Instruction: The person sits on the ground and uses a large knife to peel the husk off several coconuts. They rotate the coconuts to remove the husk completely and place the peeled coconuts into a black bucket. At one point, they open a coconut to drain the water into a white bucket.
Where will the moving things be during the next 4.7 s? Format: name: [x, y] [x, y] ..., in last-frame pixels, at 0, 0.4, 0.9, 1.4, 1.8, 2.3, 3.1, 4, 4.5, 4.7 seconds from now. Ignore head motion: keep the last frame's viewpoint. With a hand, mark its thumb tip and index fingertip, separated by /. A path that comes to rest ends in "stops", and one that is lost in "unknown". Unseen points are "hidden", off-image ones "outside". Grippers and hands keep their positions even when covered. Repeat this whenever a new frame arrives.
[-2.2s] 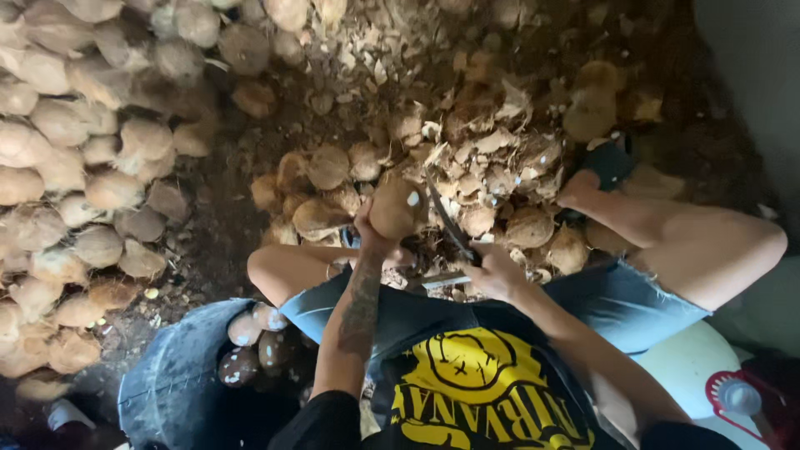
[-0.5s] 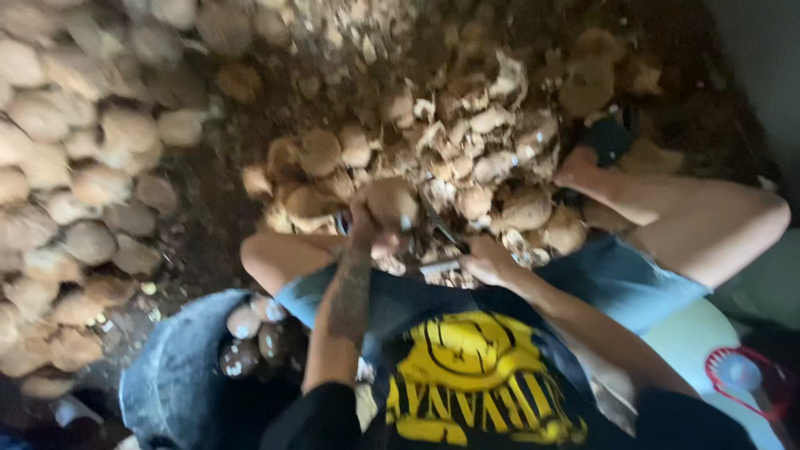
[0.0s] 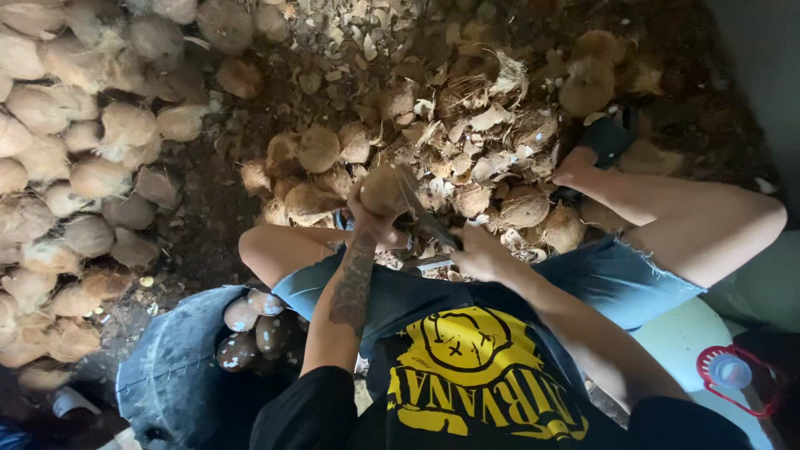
large curved knife: [425, 215] [493, 187] [540, 290] [487, 242] [455, 200] [443, 200] [420, 215] [450, 213] [448, 216] [429, 238]
left hand: [364, 178]/[383, 176] [350, 184]/[382, 159] [369, 171]/[385, 171] [367, 175]/[384, 174] [368, 168]/[388, 169] [362, 177]/[367, 200] [364, 170]/[382, 173] stops
right hand: [448, 264]/[450, 255] [486, 226]/[477, 225] [465, 262]/[474, 266] [456, 258]/[453, 257] [455, 246]/[454, 250] [449, 251]/[453, 241] [439, 268]/[442, 246] [447, 255]/[447, 252] [458, 255]/[459, 243] [448, 259]/[448, 242]

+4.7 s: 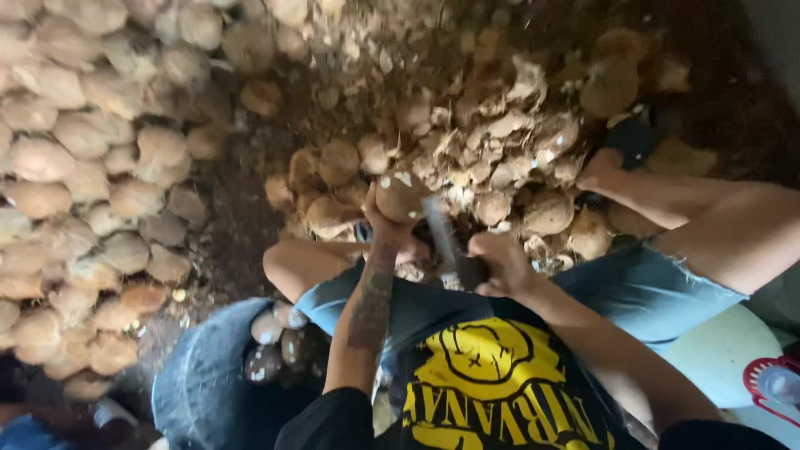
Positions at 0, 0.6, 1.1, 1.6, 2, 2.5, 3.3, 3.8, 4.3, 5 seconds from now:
peeled coconut with white spots: [401, 196] [408, 209] [393, 186] [412, 196] [408, 182] [413, 203] [407, 201] [406, 204] [403, 198] [177, 311]
large curved knife: [446, 244] [461, 216] [456, 196] [454, 213] [480, 188] [432, 256] [497, 150] [474, 138] [477, 147] [477, 147]
left hand: [375, 183]/[394, 182] [384, 184]/[400, 184] [357, 189]/[393, 180] [388, 180]/[410, 183] [363, 182]/[399, 173] [386, 182]/[410, 184] [377, 184]/[404, 181] [385, 192]/[403, 197] [374, 189]/[396, 191] [175, 377]/[200, 307]
right hand: [466, 264]/[466, 246] [473, 256]/[478, 256] [479, 255]/[483, 234] [483, 258]/[483, 245] [494, 246]/[499, 246] [470, 265]/[480, 254] [491, 216]/[498, 199] [472, 171]/[494, 154] [450, 166]/[457, 159] [231, 294]/[180, 264]

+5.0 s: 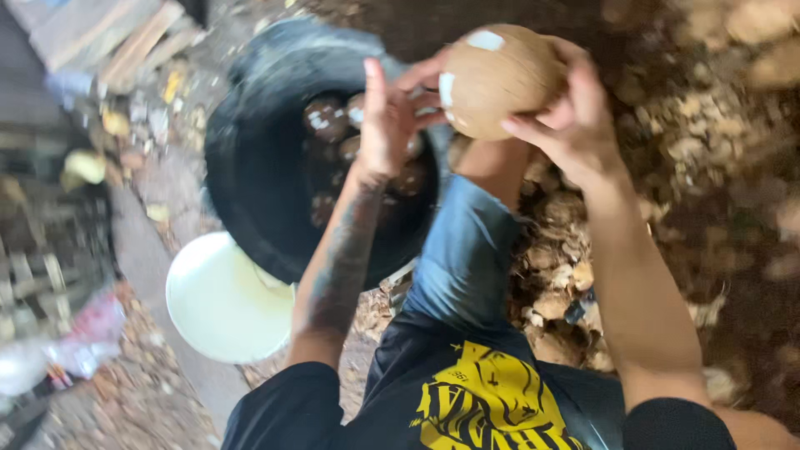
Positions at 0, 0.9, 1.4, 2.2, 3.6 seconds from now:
peeled coconut with white spots: [500, 82] [364, 184] [357, 177] hidden hidden
large curved knife: [612, 277] [612, 277] [612, 277] [612, 277] [681, 292]
left hand: [372, 70]/[453, 66] [312, 158]/[358, 171] [287, 119]/[333, 136] [663, 113]/[637, 158] [588, 170]/[602, 202]
right hand: [507, 128]/[542, 51] [380, 194]/[385, 177] [377, 135]/[380, 121] [703, 268]/[716, 256] [611, 305]/[608, 311]

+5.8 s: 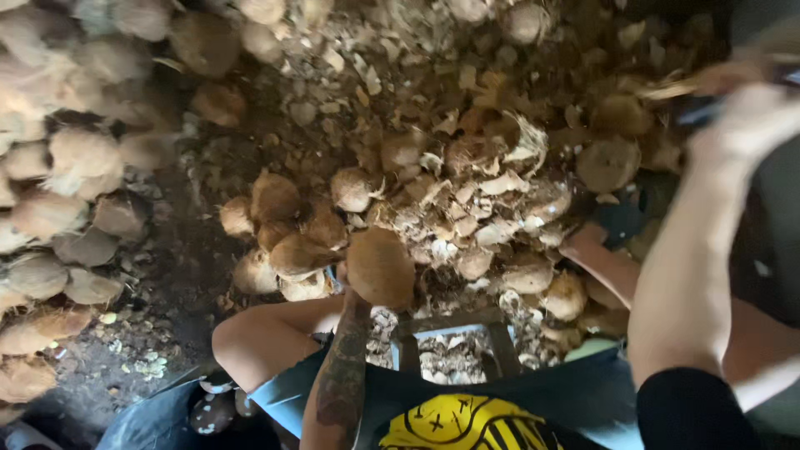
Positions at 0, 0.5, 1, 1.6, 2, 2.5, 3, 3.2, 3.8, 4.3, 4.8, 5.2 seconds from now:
large curved knife: [712, 110] [488, 127] [517, 187] [467, 389] [504, 393] [471, 384] [451, 447] [480, 425] [426, 342] [496, 394] outside outside
brown fibrous coconut: [380, 267] [381, 277] [384, 263] [384, 280] [388, 279] [388, 279] [385, 279] [386, 277] [380, 278] [390, 280] [390, 284] [387, 275]
long strip of coconut husk: [675, 89] [529, 146] stops
left hand: [366, 244]/[387, 233] [357, 241]/[377, 238] [349, 251]/[374, 241] [349, 278]/[380, 258] [354, 274]/[381, 256] [355, 273]/[379, 258] [348, 273]/[382, 258] [352, 271]/[382, 258] [348, 270]/[378, 258] [356, 274]/[387, 260] [350, 276]/[381, 261] [347, 271]/[373, 258]
right hand: [772, 72]/[766, 55] [487, 136]/[501, 122] [489, 251]/[500, 239] [448, 392]/[445, 388] [455, 398]/[456, 399] [449, 398]/[447, 384] outside [442, 411]/[442, 401] [435, 376]/[450, 369] [456, 391]/[449, 376] [460, 447]/[467, 447] outside

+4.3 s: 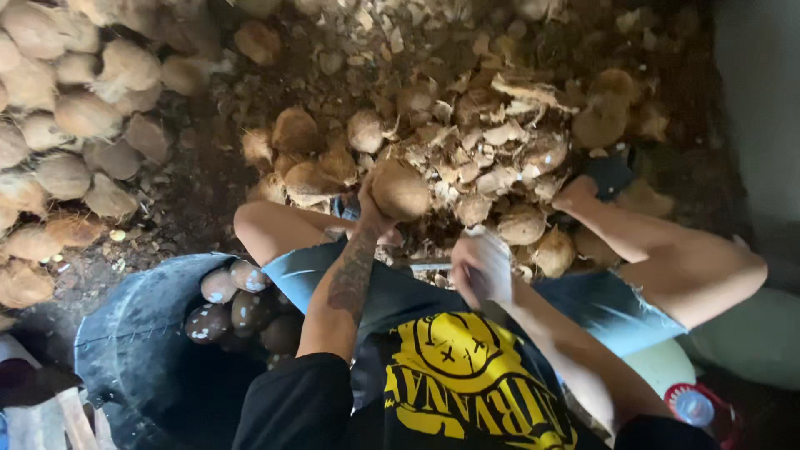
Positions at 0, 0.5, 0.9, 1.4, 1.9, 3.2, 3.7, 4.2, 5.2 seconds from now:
large curved knife: [488, 269] [505, 311] [532, 338] [509, 305] [497, 303] [429, 221] [433, 214] [512, 286] [513, 218]
left hand: [371, 173]/[398, 176] [367, 171]/[393, 174] [364, 168]/[387, 162] [367, 170]/[390, 163] [372, 170]/[393, 166] [371, 170]/[398, 167] [368, 167]/[396, 164] [366, 172]/[391, 169] [377, 168]/[409, 169]
right hand: [452, 269]/[447, 263] [454, 282]/[460, 291] [459, 287]/[464, 293] [446, 274]/[451, 272] [448, 287]/[451, 282] [444, 269]/[445, 261] [442, 263]/[450, 253] [451, 271]/[457, 268] [494, 273]/[496, 267]

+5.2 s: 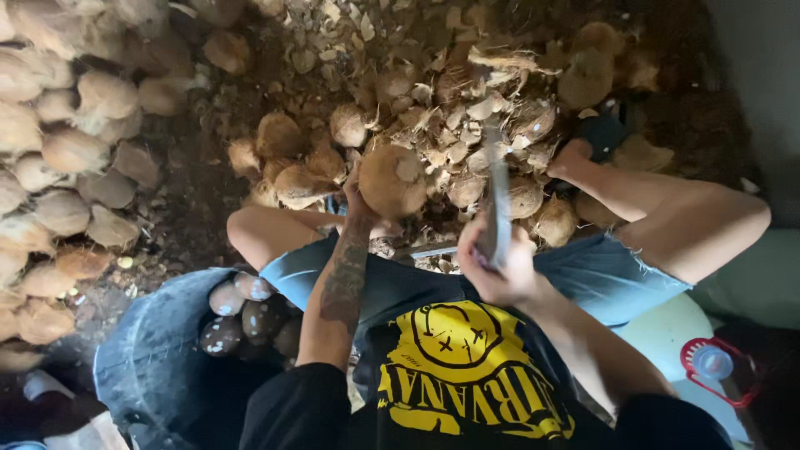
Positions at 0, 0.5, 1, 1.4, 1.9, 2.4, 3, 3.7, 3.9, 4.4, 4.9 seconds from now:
large curved knife: [498, 200] [431, 206] [504, 261] [422, 194] [550, 290] [500, 216] [491, 195] [504, 248] [446, 214] [443, 222] [416, 200]
brown fibrous coconut: [392, 181] [390, 181] [388, 186] [382, 172] [385, 181] [381, 185] [376, 186] [378, 174] stops
left hand: [359, 166]/[391, 163] [357, 165]/[382, 158] [356, 166]/[384, 163] [347, 163]/[374, 152] [355, 162]/[382, 159] [348, 167]/[377, 162] [342, 167]/[370, 162] [346, 169]/[370, 161] [350, 168]/[356, 152] [336, 171]/[361, 156] [349, 172]/[368, 161]
right hand: [485, 258]/[486, 252] [469, 260]/[473, 272] [442, 257]/[442, 246] [432, 266]/[439, 272] [450, 259]/[452, 264] [442, 256]/[444, 254] [434, 234]/[453, 242] [435, 234]/[442, 237] [438, 242]/[454, 254] [432, 255]/[444, 238] [433, 250]/[446, 229]

